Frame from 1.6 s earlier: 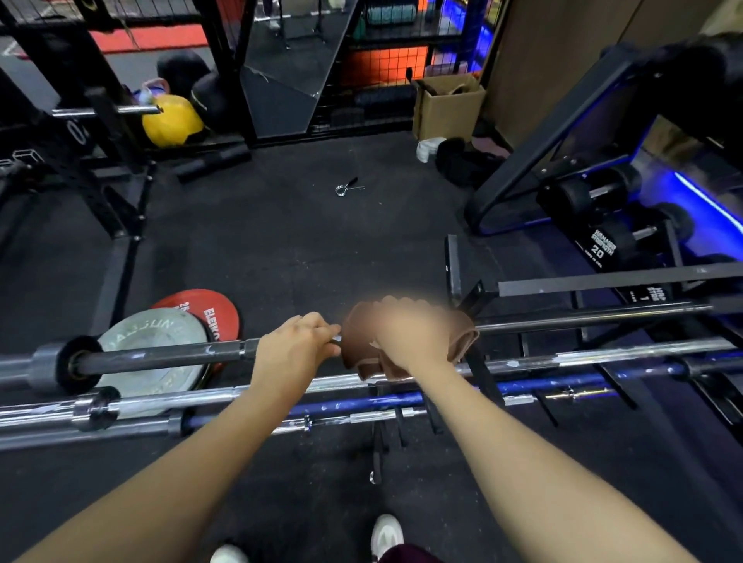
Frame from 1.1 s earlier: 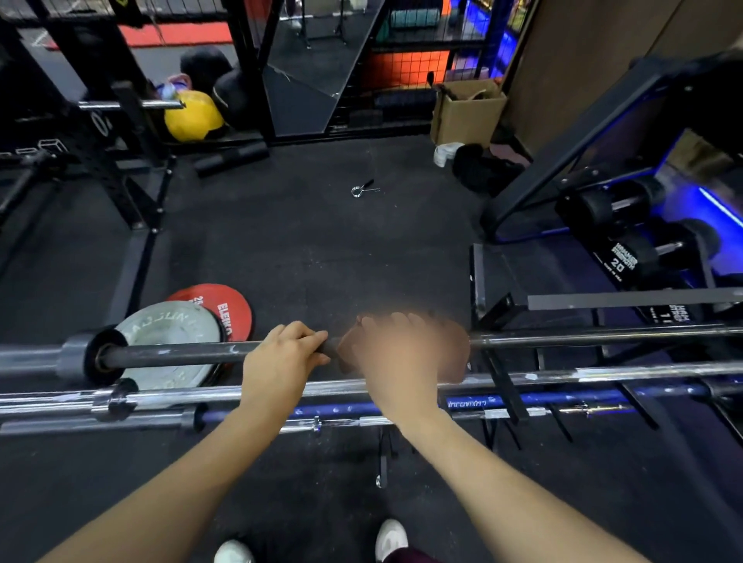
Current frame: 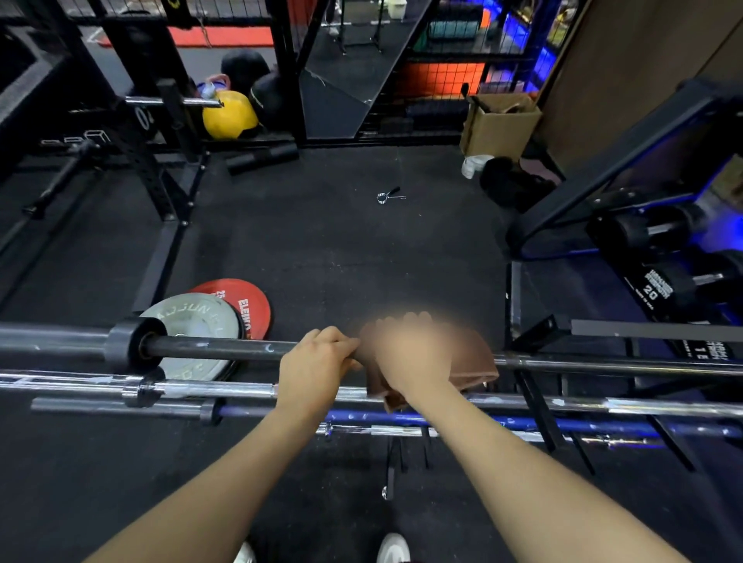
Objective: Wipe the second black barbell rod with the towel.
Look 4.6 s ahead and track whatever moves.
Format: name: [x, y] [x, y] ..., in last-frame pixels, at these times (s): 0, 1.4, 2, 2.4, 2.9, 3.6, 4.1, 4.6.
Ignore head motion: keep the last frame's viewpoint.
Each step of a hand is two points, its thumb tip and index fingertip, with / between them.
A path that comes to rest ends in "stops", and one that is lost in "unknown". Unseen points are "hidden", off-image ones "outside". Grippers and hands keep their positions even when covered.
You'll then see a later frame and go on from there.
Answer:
brown towel: [430, 360] [393, 358] [378, 353] [379, 362] [381, 359] [375, 358] [366, 365] [361, 347]
left hand: [356, 380]/[357, 358] [326, 365]/[323, 345] [324, 368]/[321, 350] [326, 367]/[324, 348] [326, 370]/[325, 349] [327, 364]/[324, 343] [282, 377]/[282, 353] [287, 362]/[284, 346]
right hand: [386, 320]/[394, 339] [376, 330]/[392, 337] [360, 334]/[378, 334] [353, 325]/[367, 328] [356, 308]/[368, 318] [350, 310]/[364, 303] [355, 355]/[359, 337] [334, 387]/[338, 349]

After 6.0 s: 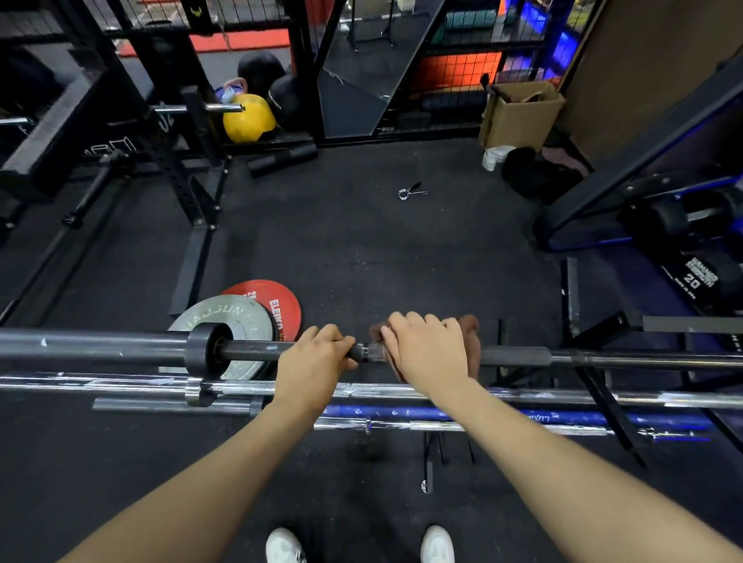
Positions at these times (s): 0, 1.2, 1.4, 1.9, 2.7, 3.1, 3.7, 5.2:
brown towel: [430, 346] [429, 349] [437, 352] [436, 353] [458, 356] [457, 352] [460, 353] [392, 504]
left hand: [358, 350]/[354, 335] [357, 356]/[355, 342] [356, 359]/[352, 343] [357, 354]/[355, 336] [356, 354]/[350, 342] [355, 352]/[348, 343] [356, 353]/[349, 343] [412, 400]/[430, 409]
right hand: [392, 332]/[404, 338] [368, 313]/[375, 314] [366, 347]/[372, 343] [372, 356]/[373, 346] [394, 338]/[405, 333] [402, 318]/[413, 321] [408, 319]/[422, 317] [481, 484]/[451, 476]

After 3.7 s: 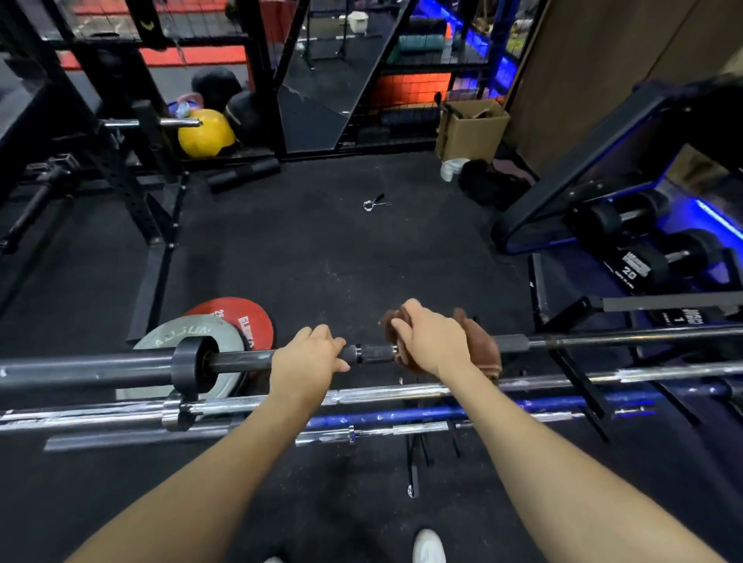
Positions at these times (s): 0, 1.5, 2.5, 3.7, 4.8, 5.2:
brown towel: [447, 345] [409, 481] [372, 439] [441, 344] [436, 361] [442, 358]
left hand: [348, 353]/[339, 345] [423, 378]/[439, 386] [327, 431]/[338, 422] [410, 357]/[407, 331] [407, 353]/[404, 338] [409, 350]/[405, 335]
right hand: [396, 316]/[408, 314] [491, 448]/[461, 448] [411, 375]/[436, 364] [449, 344]/[459, 308] [430, 314]/[436, 323] [424, 311]/[429, 317]

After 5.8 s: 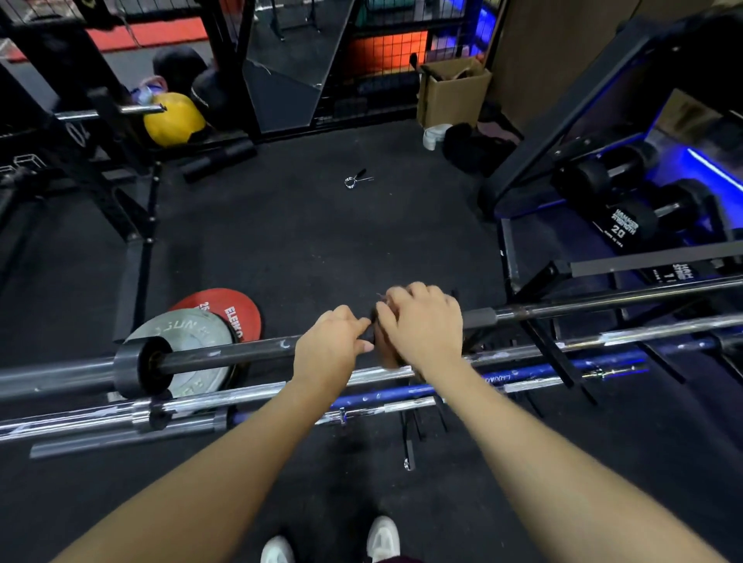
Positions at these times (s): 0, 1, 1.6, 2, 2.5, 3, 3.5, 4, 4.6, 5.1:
brown towel: [401, 337] [399, 333] [440, 327] [394, 330] [395, 330] [432, 323] [375, 371] [372, 357] [328, 373] [343, 331]
left hand: [370, 334]/[365, 319] [371, 335]/[367, 317] [337, 346]/[327, 314] [307, 345]/[301, 328] [322, 341]/[314, 330] [318, 340]/[311, 329] [317, 343]/[310, 333] [318, 341]/[311, 328] [246, 354]/[257, 324] [229, 360]/[237, 333]
right hand: [385, 306]/[396, 300] [383, 321]/[396, 306] [424, 304]/[433, 304] [380, 318]/[388, 306] [384, 340]/[390, 306] [424, 352]/[424, 313] [381, 354]/[384, 306] [376, 348]/[393, 308] [329, 367]/[344, 329] [319, 336]/[349, 308]

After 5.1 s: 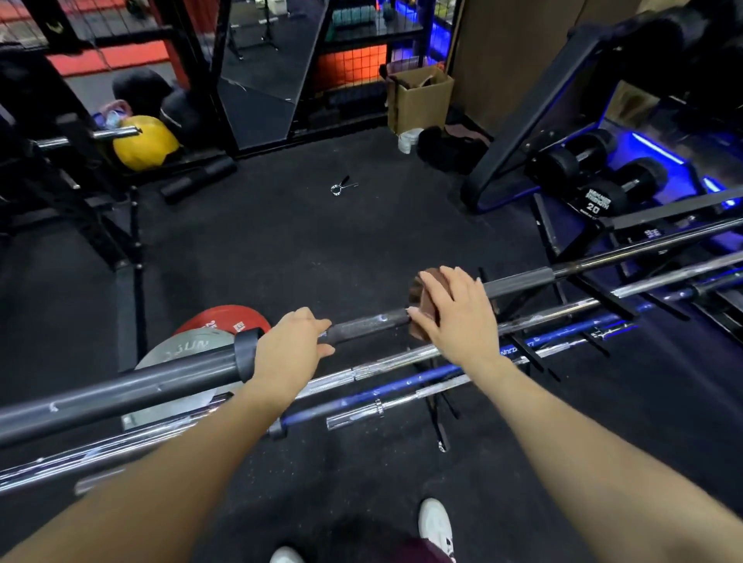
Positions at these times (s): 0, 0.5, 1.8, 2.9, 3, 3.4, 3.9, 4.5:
brown towel: [430, 302] [396, 313] [381, 324] [370, 328] [372, 327] [413, 301] [421, 310] [436, 302]
left hand: [332, 341]/[330, 317] [331, 339]/[324, 325] [310, 338]/[304, 330] [308, 339]/[303, 331] [308, 340]/[302, 332] [346, 334]/[336, 317] [370, 328]/[360, 322] [371, 323]/[360, 319]
right hand: [412, 307]/[427, 282] [388, 297]/[385, 300] [348, 304]/[367, 312] [344, 292]/[353, 303] [345, 293]/[353, 301] [400, 303]/[406, 293] [410, 294]/[414, 292] [431, 303]/[430, 289]

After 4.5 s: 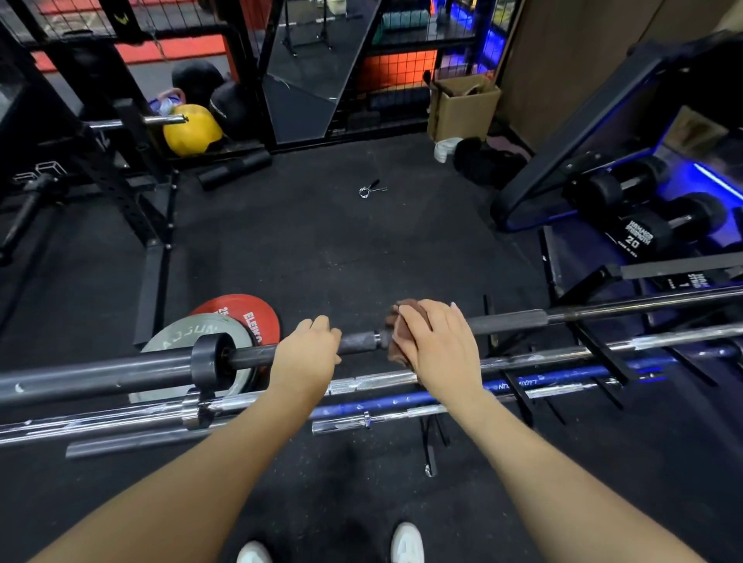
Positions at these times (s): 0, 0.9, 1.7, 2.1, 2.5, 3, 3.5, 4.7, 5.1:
brown towel: [412, 331] [392, 323] [360, 339] [356, 330] [347, 337] [342, 337] [343, 334] [326, 332] [317, 335]
left hand: [339, 343]/[331, 336] [325, 399]/[321, 370] [288, 383]/[286, 362] [293, 388]/[291, 364] [291, 376]/[289, 353] [295, 380]/[292, 358] [296, 377]/[294, 352] [246, 384]/[244, 361] [250, 402]/[249, 370]
right hand: [405, 331]/[410, 315] [368, 337]/[371, 333] [349, 338]/[359, 321] [339, 356]/[342, 331] [330, 338]/[342, 329] [326, 326]/[340, 327] [325, 341]/[337, 334] [299, 356]/[305, 338] [288, 355]/[303, 337]

